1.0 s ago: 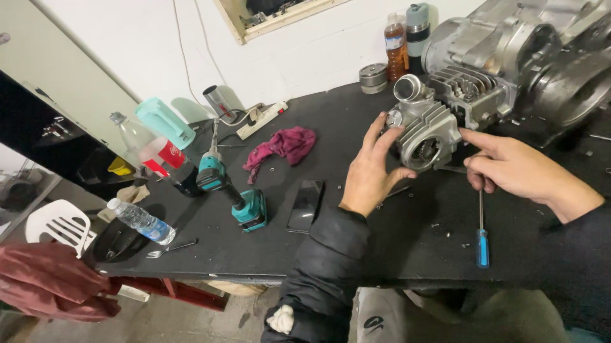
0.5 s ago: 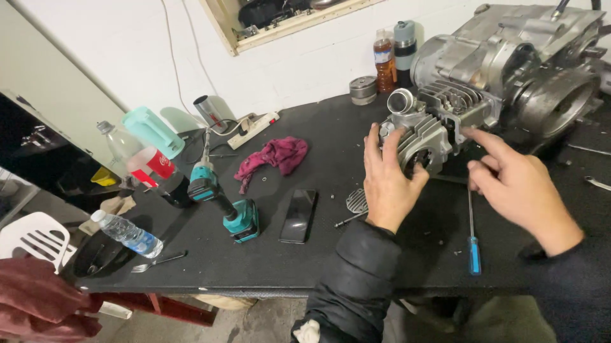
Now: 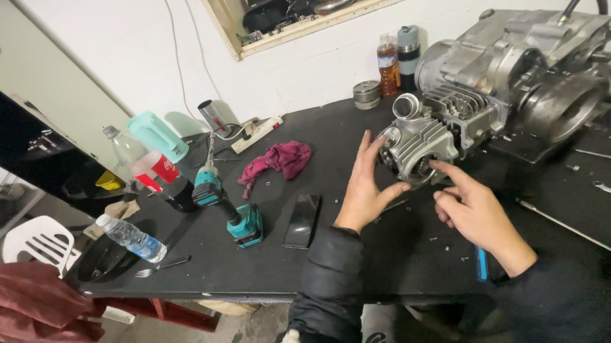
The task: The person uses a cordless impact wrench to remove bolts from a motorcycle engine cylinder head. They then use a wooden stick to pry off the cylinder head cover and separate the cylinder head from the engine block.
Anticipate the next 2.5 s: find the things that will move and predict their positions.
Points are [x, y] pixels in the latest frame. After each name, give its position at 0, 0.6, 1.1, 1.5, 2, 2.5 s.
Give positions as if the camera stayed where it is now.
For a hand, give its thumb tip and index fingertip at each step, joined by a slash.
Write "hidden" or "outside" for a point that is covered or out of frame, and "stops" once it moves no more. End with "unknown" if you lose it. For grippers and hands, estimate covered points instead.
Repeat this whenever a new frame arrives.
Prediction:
silver finned cylinder head: [418, 145] [431, 135] stops
left hand: [411, 183]/[384, 135] [418, 178]/[394, 126] [422, 175]/[394, 119] [431, 164]/[394, 122] [432, 161]/[394, 126] [390, 200]/[356, 164]

